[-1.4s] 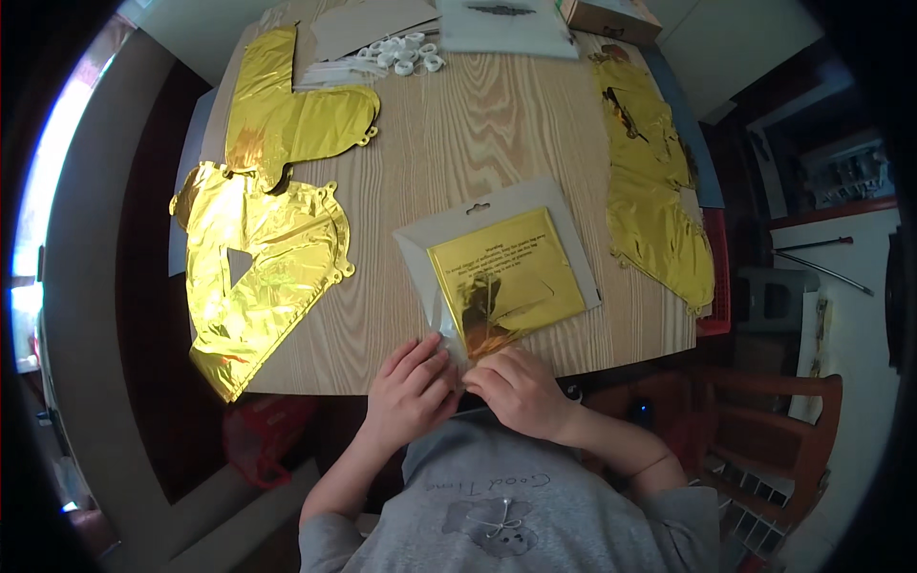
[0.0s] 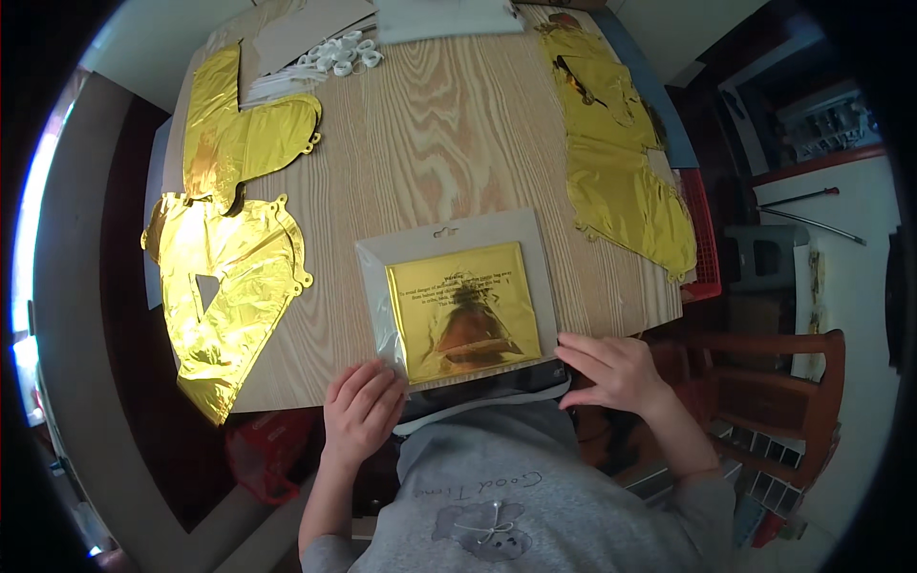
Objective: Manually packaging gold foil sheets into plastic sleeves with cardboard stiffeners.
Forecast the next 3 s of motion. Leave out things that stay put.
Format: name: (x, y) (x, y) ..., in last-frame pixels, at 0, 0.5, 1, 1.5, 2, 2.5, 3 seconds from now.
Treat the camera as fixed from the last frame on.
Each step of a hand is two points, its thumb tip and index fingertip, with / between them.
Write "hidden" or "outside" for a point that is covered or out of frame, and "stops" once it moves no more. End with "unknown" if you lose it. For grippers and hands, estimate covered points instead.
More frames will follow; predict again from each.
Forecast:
left hand: (399, 392)/(400, 384) (400, 391)/(397, 389) (395, 383)/(392, 389) (387, 377)/(382, 388) (464, 401)/(470, 364) (419, 400)/(402, 356) (384, 340)/(338, 286)
right hand: (566, 392)/(565, 348) (550, 371)/(558, 348) (550, 353)/(560, 349) (553, 342)/(559, 334) (510, 385)/(482, 360) (564, 359)/(544, 333) (549, 312)/(548, 268)

